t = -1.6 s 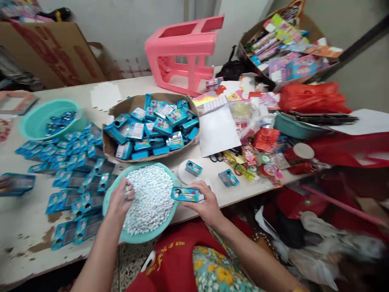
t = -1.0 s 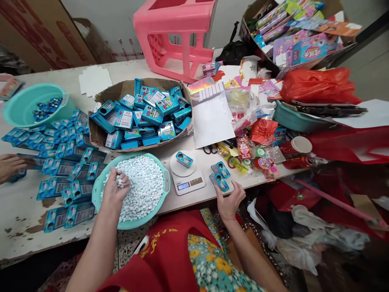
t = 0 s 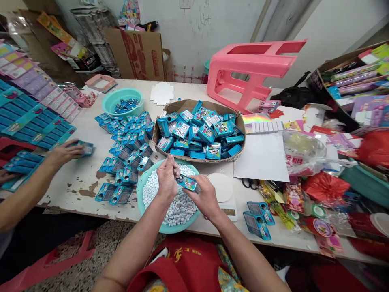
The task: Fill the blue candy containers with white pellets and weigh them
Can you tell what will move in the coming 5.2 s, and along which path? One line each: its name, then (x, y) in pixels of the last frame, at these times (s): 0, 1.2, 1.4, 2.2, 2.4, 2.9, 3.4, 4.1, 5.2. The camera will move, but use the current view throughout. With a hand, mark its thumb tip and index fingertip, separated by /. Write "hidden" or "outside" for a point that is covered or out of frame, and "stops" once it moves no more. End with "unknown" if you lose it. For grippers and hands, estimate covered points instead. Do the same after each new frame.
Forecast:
blue candy container: (187, 183) (228, 178) (234, 179) (234, 181) (232, 181) (228, 189) (218, 199) (202, 193) hidden
blue candy container: hidden (185, 149) (200, 183) (245, 239) (244, 238) (238, 227) (239, 225) hidden (237, 231)
left hand: (171, 154)/(175, 168) (181, 152)/(182, 150) (187, 185)/(184, 173) (225, 181)/(231, 173) (226, 182)/(230, 177) (223, 193)/(223, 182) (214, 202)/(213, 190) (179, 181)/(181, 173) unknown
right hand: (185, 188)/(187, 178) (220, 188)/(226, 177) (197, 196)/(211, 179) (240, 242)/(243, 232) (239, 239)/(240, 230) (234, 228)/(239, 218) (224, 219)/(237, 202) (200, 199)/(203, 189) (235, 234)/(241, 219)

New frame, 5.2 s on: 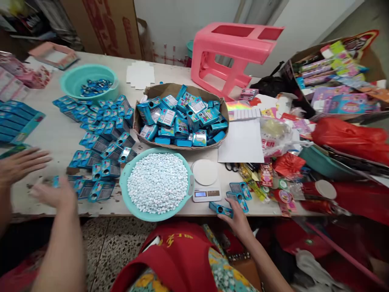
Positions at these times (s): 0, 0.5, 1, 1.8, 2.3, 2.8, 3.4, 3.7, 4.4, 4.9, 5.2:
blue candy container: (221, 209) (224, 205) (191, 180) (167, 179) (166, 177) (166, 176) (177, 176) (190, 177) (170, 175) (167, 174) (168, 172)
right hand: (220, 212)/(225, 199) (224, 207)/(229, 198) (185, 181)/(191, 171) (159, 183)/(166, 174) (158, 183)/(166, 171) (158, 180)/(165, 170) (169, 183)/(176, 168) (184, 184)/(191, 170) (162, 182)/(170, 170) (158, 180)/(166, 168) (159, 178)/(167, 167)

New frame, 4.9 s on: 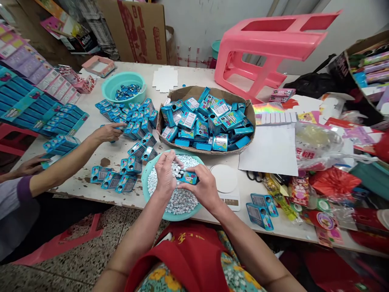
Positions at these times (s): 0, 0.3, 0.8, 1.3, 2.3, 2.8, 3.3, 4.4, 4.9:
blue candy container: (187, 178) (188, 176) (187, 174) (188, 173) (234, 176) (232, 178) (232, 178) (222, 176) (233, 175)
left hand: (173, 151)/(174, 161) (174, 148)/(176, 159) (177, 147)/(176, 156) (178, 149)/(179, 157) (193, 168)/(190, 168) (178, 157)/(179, 161) (187, 160)/(186, 162) (195, 156)/(192, 162) (226, 118)/(212, 111)
right hand: (179, 182)/(186, 171) (180, 180)/(187, 170) (180, 177)/(187, 167) (181, 178)/(188, 168) (231, 177)/(239, 172) (255, 192)/(257, 189) (240, 188)/(247, 181) (220, 180)/(223, 171) (231, 177)/(239, 170)

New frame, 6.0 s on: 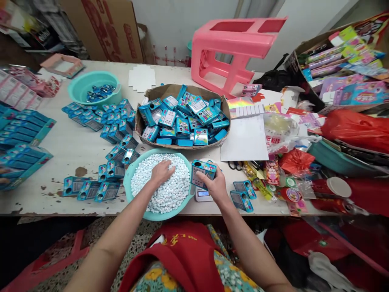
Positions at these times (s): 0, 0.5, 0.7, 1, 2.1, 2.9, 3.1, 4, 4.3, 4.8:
blue candy container: (203, 173) (171, 174) (167, 173) (168, 173) (166, 172) (179, 167) (181, 167) (168, 174) stops
left hand: (175, 166)/(172, 165) (155, 154)/(155, 157) (148, 153)/(150, 160) (151, 150)/(153, 156) (146, 146)/(151, 155) (157, 160)/(155, 160) (167, 166)/(164, 166) (149, 150)/(152, 160) (152, 146)/(154, 156) (153, 146)/(154, 155)
right hand: (198, 173)/(203, 166) (169, 179)/(170, 170) (164, 179)/(165, 169) (166, 178)/(165, 169) (162, 175)/(163, 165) (176, 171)/(179, 162) (177, 172)/(181, 162) (164, 178)/(166, 169) stops

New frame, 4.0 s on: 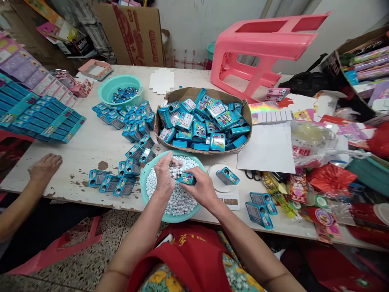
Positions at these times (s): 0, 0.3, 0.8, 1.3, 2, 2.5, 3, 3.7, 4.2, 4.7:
blue candy container: (227, 176) (227, 176) (227, 176) (227, 176) (237, 177) (140, 143) (121, 151) stops
blue candy container: (186, 178) (186, 177) (186, 177) (186, 176) (286, 215) (239, 186) (230, 176) (232, 178) (233, 177) (192, 180)
left hand: (171, 153)/(173, 163) (174, 150)/(175, 159) (175, 149)/(175, 158) (169, 148)/(170, 155) (232, 176)/(237, 165) (138, 146)/(129, 139) (129, 148)/(123, 149) (202, 173)/(200, 167) (185, 163)/(182, 169) (174, 152)/(178, 165)
right hand: (182, 182)/(185, 173) (183, 181)/(185, 172) (182, 181)/(184, 171) (182, 183)/(186, 172) (276, 215)/(284, 209) (237, 188)/(242, 183) (230, 182)/(238, 174) (246, 193)/(249, 187) (232, 181)/(236, 174) (191, 185)/(192, 175)

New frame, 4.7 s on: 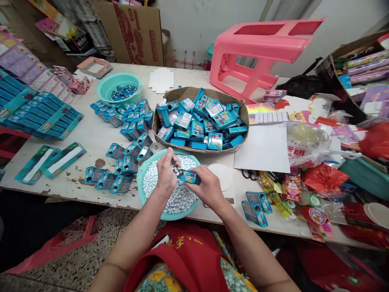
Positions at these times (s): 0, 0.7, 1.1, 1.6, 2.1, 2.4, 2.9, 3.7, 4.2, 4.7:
blue candy container: (188, 177) (207, 172) (227, 172) stops
blue candy container: hidden hidden (175, 115) (210, 154) (235, 178) (219, 178) (187, 176) (186, 173) (186, 171) (184, 170)
left hand: (171, 148)/(175, 161) (181, 152)/(179, 158) (189, 125)/(180, 115) (202, 163)/(208, 147) (189, 163)/(187, 157) (187, 167)/(183, 167) (171, 152)/(172, 158) (177, 147)/(176, 157) (175, 145)/(176, 153) (177, 147)/(179, 157)
right hand: (187, 181)/(188, 172) (208, 176)/(211, 168) (228, 173)/(232, 170) (240, 164)/(242, 153) (234, 177)/(237, 170) (216, 178)/(219, 172) (184, 181)/(186, 172) (181, 177)/(185, 168) stops

